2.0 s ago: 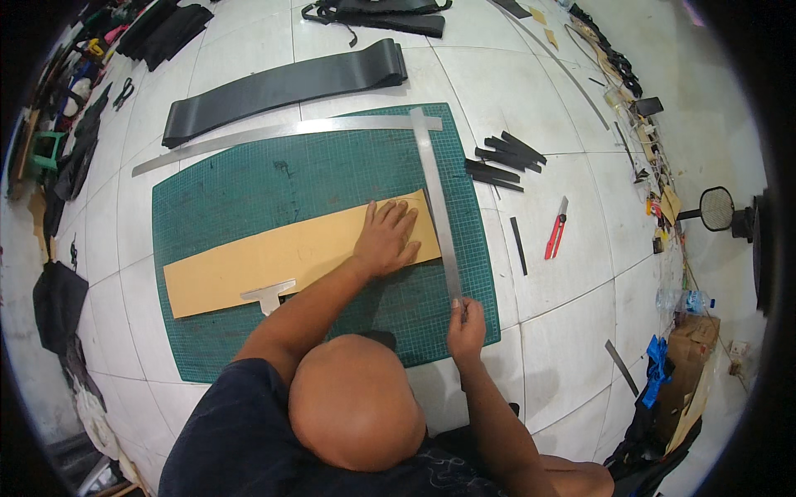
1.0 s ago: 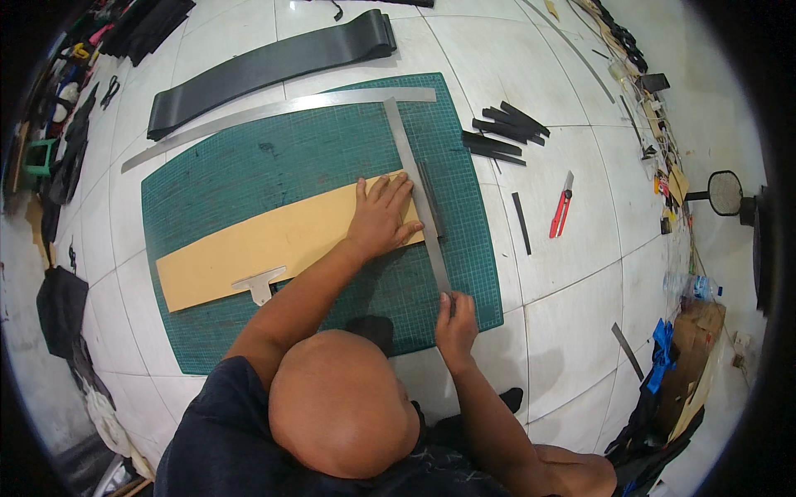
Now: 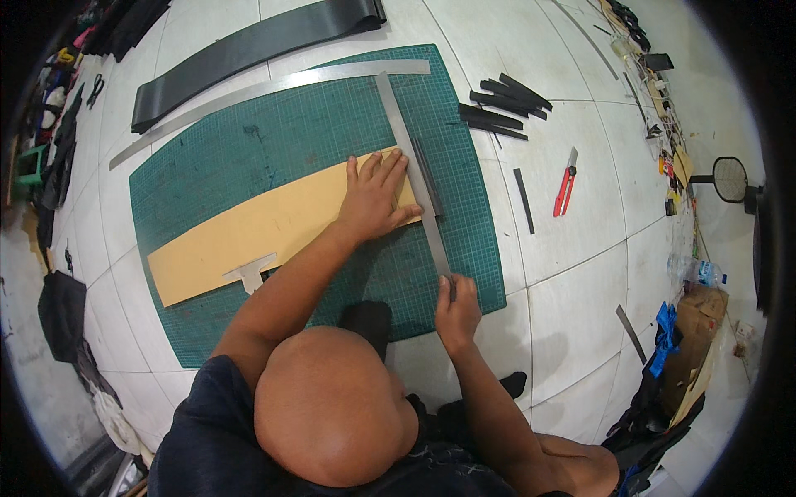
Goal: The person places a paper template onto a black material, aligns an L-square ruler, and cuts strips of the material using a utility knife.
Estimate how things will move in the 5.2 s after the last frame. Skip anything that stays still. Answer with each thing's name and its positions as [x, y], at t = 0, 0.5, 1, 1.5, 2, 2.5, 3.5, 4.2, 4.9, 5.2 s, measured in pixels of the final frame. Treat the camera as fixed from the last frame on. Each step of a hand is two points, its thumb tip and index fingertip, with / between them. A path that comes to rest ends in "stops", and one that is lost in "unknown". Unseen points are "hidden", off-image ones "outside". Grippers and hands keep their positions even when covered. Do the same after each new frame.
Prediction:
right hand: [445, 280]/[451, 278] [447, 278]/[453, 278] [445, 276]/[450, 274] [443, 274]/[447, 274] [443, 276]/[448, 274] [443, 277]/[446, 275] [441, 278]/[447, 275] [440, 233]/[436, 206] [431, 232]/[423, 214] [433, 235]/[424, 216]

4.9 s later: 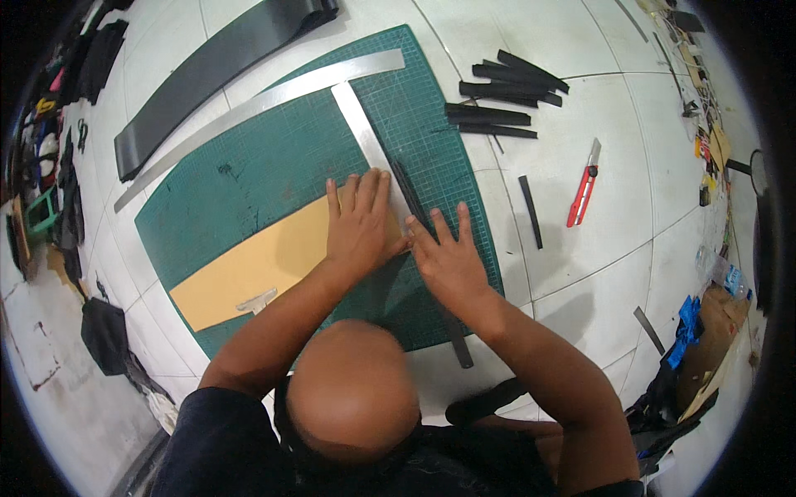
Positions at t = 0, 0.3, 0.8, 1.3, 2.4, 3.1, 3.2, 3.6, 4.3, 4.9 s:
short steel ruler: [399, 207] [398, 206] [401, 211] [407, 224] [414, 214] [411, 215] [410, 216] [415, 219] [415, 213] [411, 221]
red utility knife: [585, 186] [585, 186] [585, 186] [585, 186] [412, 191] [407, 192] [407, 191] [448, 280] [412, 195] [444, 273]
left hand: [407, 240]/[382, 174] [411, 240]/[382, 174] [406, 237]/[376, 163] [409, 238]/[375, 162] [397, 212]/[387, 162] [397, 204]/[386, 161] [397, 207]/[386, 161] [412, 245]/[383, 163] [401, 205]/[386, 160] [411, 246]/[380, 165]
right hand: [425, 256]/[416, 235] [427, 258]/[418, 236] [423, 244]/[415, 222] [441, 237]/[440, 213] [414, 223]/[430, 209] [413, 218]/[425, 206] [416, 222]/[428, 209] [452, 302]/[462, 292] [411, 222]/[426, 212] [449, 296]/[459, 283]

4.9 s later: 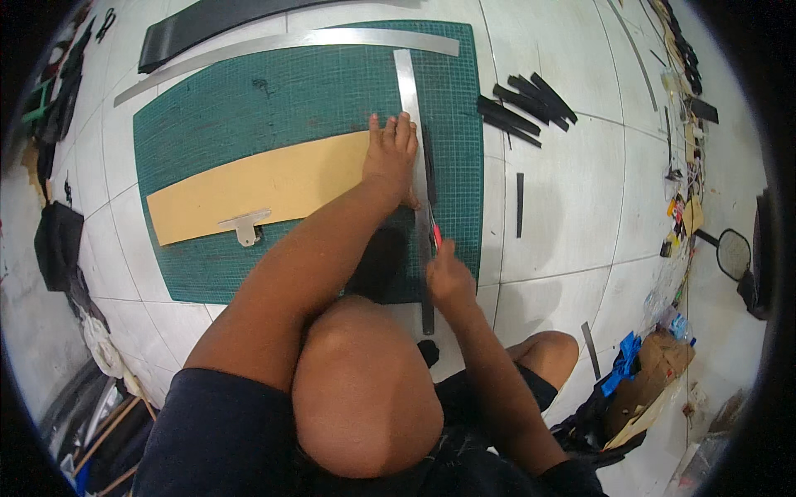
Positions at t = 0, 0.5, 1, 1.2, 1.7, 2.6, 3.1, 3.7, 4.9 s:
red utility knife: [437, 235] [430, 172] [430, 149] [434, 141] [446, 244] [442, 156] [441, 161] [435, 140] [431, 151]
left hand: [412, 203]/[410, 126] [413, 181]/[414, 123] [410, 166]/[413, 124] [414, 189]/[416, 126] unknown
right hand: [433, 258]/[443, 250] [422, 196]/[434, 195] [426, 171]/[439, 165] [431, 164]/[443, 159] [443, 268]/[453, 261] [425, 173]/[432, 174] [444, 179]/[454, 179] [430, 167]/[441, 161] [421, 173]/[433, 169]

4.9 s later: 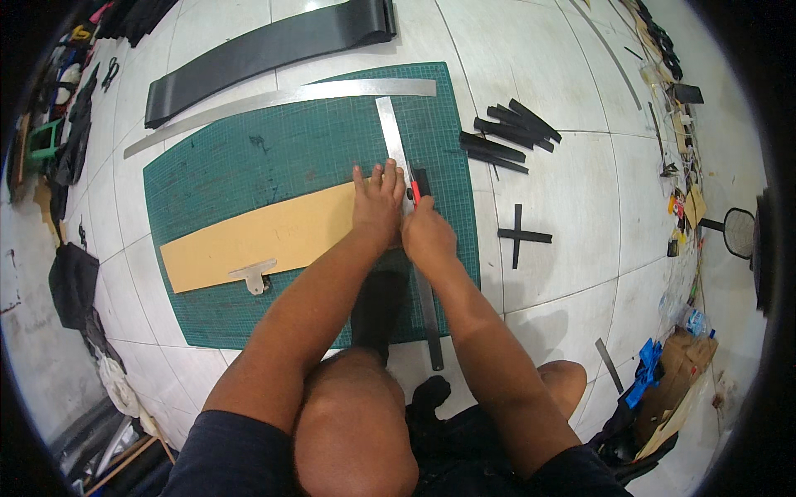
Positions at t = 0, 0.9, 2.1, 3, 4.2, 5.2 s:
red utility knife: [415, 193] [441, 283] [429, 265] [417, 180] stops
left hand: [401, 227]/[397, 168] [409, 248]/[397, 169] unknown
right hand: [411, 214]/[422, 210] [439, 298]/[450, 295] [432, 289]/[439, 278] [418, 206]/[427, 199] [415, 204]/[425, 199] [416, 212]/[428, 205]

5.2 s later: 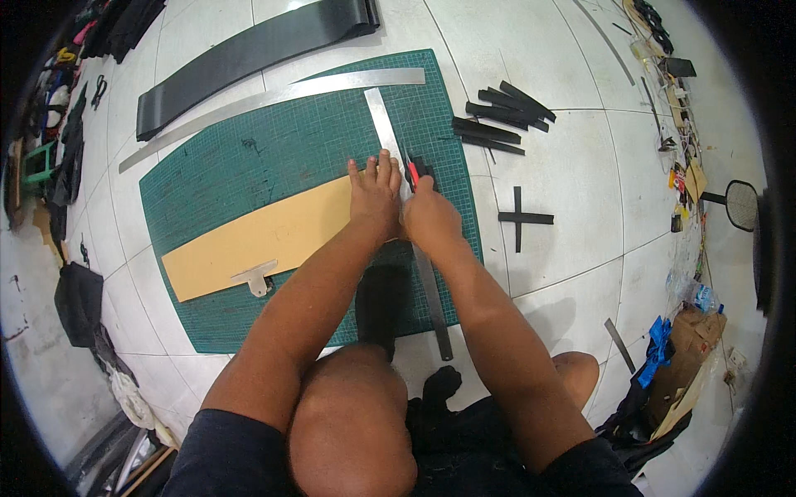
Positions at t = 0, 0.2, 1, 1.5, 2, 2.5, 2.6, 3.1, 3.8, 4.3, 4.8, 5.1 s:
red utility knife: [413, 174] [409, 174] [435, 215] [406, 175] [437, 268] [422, 186] [420, 195] [423, 196] [432, 263] [419, 190] [410, 181] [424, 225]
bunch of black offcut strips: [424, 169] [424, 169] [424, 169] [424, 169] [424, 169] [424, 169] [432, 186] [508, 198] stops
right hand: [413, 203]/[424, 195] [412, 195]/[421, 187] [434, 248]/[444, 243] [410, 196]/[419, 192] [439, 289]/[447, 280] [418, 212]/[429, 208] [418, 218]/[429, 214] [421, 223]/[431, 217] [437, 285]/[441, 277] [417, 216]/[427, 210] [414, 212]/[418, 206] [432, 253]/[436, 243]

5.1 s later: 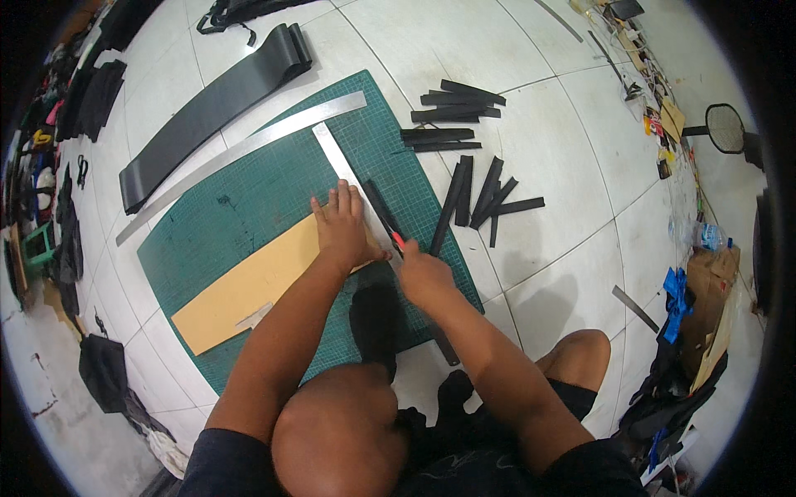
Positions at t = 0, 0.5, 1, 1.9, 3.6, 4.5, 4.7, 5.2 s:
short steel ruler: [378, 230] [380, 233] [384, 228] [436, 231] stops
red utility knife: [398, 241] [415, 216] [410, 278] [499, 238] [500, 253] stops
metal bulldog clip: [255, 317] [255, 317] [255, 317] [255, 317] [255, 317] [276, 307] [264, 306] [275, 313]
left hand: [386, 259]/[350, 188] [385, 259]/[350, 187] [377, 251]/[346, 189] [360, 252]/[359, 214] [192, 413]/[177, 403] [266, 292]/[257, 263] [259, 295]/[247, 263] [266, 295]/[254, 263]
right hand: [413, 265]/[417, 255] [410, 230]/[423, 229] [402, 294]/[423, 283] [487, 247]/[504, 235] [284, 259]/[286, 263] [285, 320]/[301, 312] [270, 312]/[281, 312] [287, 314]/[296, 312]

